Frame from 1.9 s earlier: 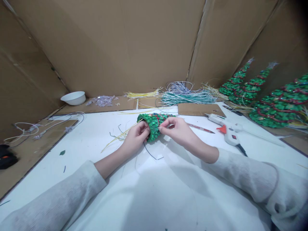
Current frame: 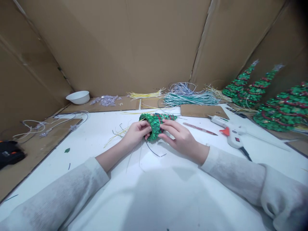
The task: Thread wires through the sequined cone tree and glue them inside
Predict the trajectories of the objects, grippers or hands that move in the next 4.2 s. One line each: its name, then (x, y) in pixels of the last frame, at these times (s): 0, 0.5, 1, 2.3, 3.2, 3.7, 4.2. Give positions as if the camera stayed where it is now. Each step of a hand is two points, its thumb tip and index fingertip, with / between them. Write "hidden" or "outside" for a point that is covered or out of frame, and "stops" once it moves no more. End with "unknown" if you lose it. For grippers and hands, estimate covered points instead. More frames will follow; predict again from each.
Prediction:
left hand: (155, 127)/(152, 132) (156, 129)/(155, 130) (156, 127)/(157, 127) (154, 127)/(155, 128) (154, 127)/(156, 124) stops
right hand: (160, 136)/(160, 128) (155, 141)/(160, 127) (155, 141)/(159, 127) (155, 139)/(155, 127) stops

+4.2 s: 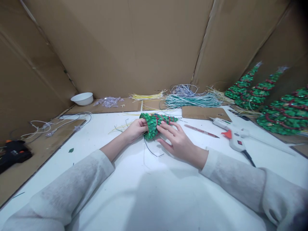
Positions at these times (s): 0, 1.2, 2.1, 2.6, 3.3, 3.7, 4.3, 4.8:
slim reddish metal pointed tool: (202, 131) (202, 131) (202, 131) (202, 131) (202, 110) (185, 118) (189, 136) (188, 136)
left hand: (155, 128)/(156, 126) (155, 129)/(158, 124) (153, 129)/(157, 127) (152, 131)/(155, 129) (153, 128)/(155, 131) (154, 128)/(154, 133) (156, 128)/(155, 133) (156, 128)/(156, 132)
right hand: (159, 140)/(156, 129) (158, 140)/(156, 130) (157, 140)/(157, 128) (173, 120)/(173, 123) (197, 107)/(198, 109) (182, 116)/(182, 117) (170, 130)/(168, 130) (168, 129)/(166, 131)

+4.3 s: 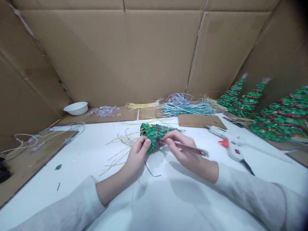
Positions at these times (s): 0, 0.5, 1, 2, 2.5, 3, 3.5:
slim reddish metal pointed tool: (187, 148) (186, 148) (185, 147) (186, 147) (186, 141) (185, 153) (175, 158)
right hand: (168, 141)/(165, 140) (166, 140)/(164, 142) (165, 139)/(163, 140) (165, 138)/(165, 147) (167, 132)/(164, 143) (166, 141)/(165, 150) (162, 148)/(162, 149)

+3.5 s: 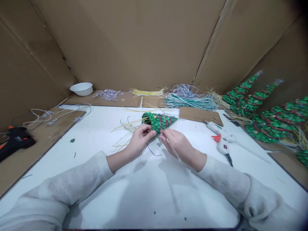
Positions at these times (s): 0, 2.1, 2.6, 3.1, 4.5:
green sequined cone tree with wires: (159, 121) (132, 163) (132, 163) (132, 163) (174, 112)
slim reddish metal pointed tool: (170, 146) (177, 138) stops
white hot glue gun with orange trigger: (221, 136) (221, 136) (221, 136) (221, 136) (233, 121)
left hand: (156, 131)/(155, 132) (74, 26)/(94, 40) unknown

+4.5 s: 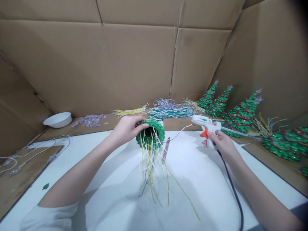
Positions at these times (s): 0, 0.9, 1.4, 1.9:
green sequined cone tree with wires: (151, 134) (156, 118) (157, 119) (154, 123)
white hot glue gun with orange trigger: (208, 126) (207, 111) (191, 116) (183, 120)
left hand: (148, 125)/(146, 126) (154, 106)/(150, 112) (158, 106)/(153, 112) (158, 107)/(151, 115)
right hand: (206, 132)/(205, 134) (206, 123)/(206, 129) (193, 128)/(188, 124) (193, 132)/(189, 125)

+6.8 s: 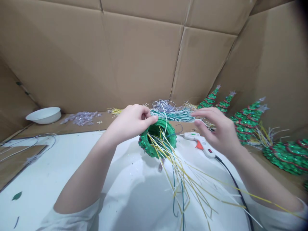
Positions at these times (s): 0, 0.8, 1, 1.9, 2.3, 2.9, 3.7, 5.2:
left hand: (157, 119)/(146, 126) (155, 117)/(147, 124) (156, 117)/(146, 125) (156, 118)/(147, 126) (157, 118)/(148, 125) (159, 119)/(148, 126) (159, 118)/(150, 125) (167, 115)/(158, 122)
right hand: (200, 122)/(198, 120) (165, 125)/(160, 120) (165, 126)/(161, 124) (179, 108)/(177, 111) (178, 111)/(176, 112) (165, 129)/(160, 120) (164, 125)/(162, 120) (171, 122)/(169, 118)

